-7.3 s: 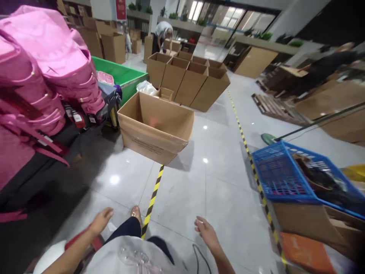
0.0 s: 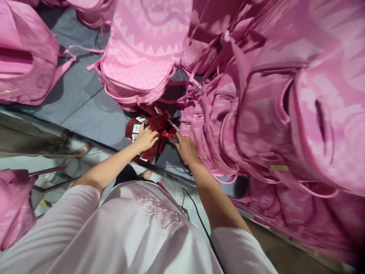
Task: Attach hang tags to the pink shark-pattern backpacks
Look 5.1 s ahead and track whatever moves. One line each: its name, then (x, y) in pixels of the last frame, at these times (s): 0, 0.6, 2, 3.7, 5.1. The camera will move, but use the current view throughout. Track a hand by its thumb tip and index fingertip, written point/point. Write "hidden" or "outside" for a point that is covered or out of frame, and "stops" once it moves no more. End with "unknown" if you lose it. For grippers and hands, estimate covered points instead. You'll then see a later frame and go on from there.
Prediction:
dark red hang tag with white label: hidden hidden (152, 162) (175, 168) (179, 172)
left hand: (157, 138)/(158, 135) (155, 141)/(154, 139) (146, 155)/(148, 155) (179, 162)/(182, 161) (182, 166)/(182, 167)
right hand: (176, 144)/(176, 133) (166, 151)/(167, 145) (162, 148)/(162, 141) (186, 170)/(186, 170) (186, 162)/(185, 164)

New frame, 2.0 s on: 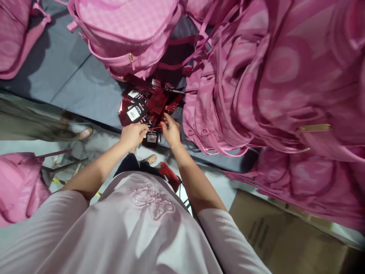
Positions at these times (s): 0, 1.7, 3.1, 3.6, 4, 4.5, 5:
dark red hang tag with white label: (152, 137) (178, 144) (182, 148) (177, 153) (180, 150) stops
left hand: (144, 130)/(147, 130) (183, 136)/(186, 135) (186, 141)/(186, 142) stops
right hand: (164, 122)/(164, 114) (190, 145)/(190, 145) (191, 136)/(190, 139) (189, 137)/(189, 139) stops

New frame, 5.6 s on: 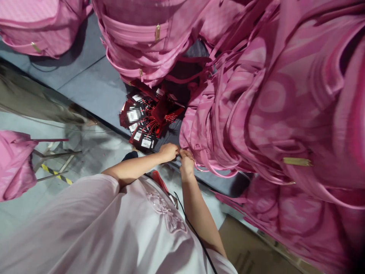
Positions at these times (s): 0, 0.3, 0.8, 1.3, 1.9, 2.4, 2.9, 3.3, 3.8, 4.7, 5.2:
bundle of dark red hang tags: (149, 116) (149, 116) (149, 116) (149, 116) (148, 114) (144, 110) (150, 112) (158, 112) stops
dark red hang tag with white label: (173, 159) (174, 159) (174, 159) (174, 158) (166, 160) (167, 159) (169, 158) (170, 157) (171, 156) (174, 154) (171, 159)
left hand: (180, 153)/(178, 152) (179, 152)/(178, 152) (179, 152)/(178, 152) (180, 153)/(179, 153) (153, 126)/(153, 126) (149, 131)/(148, 134) (147, 130)/(149, 132) (159, 133)/(162, 133) (175, 140)/(180, 140) (179, 145)/(179, 143) (188, 151)/(188, 151)
right hand: (181, 149)/(181, 151) (181, 150)/(181, 151) (181, 149)/(181, 152) (181, 149)/(181, 151) (171, 141)/(169, 140) unknown

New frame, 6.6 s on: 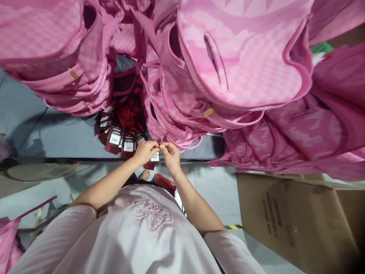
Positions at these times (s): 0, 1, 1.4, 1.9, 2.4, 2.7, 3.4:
dark red hang tag with white label: (153, 158) (157, 162) (158, 167) (159, 162) (151, 164) stops

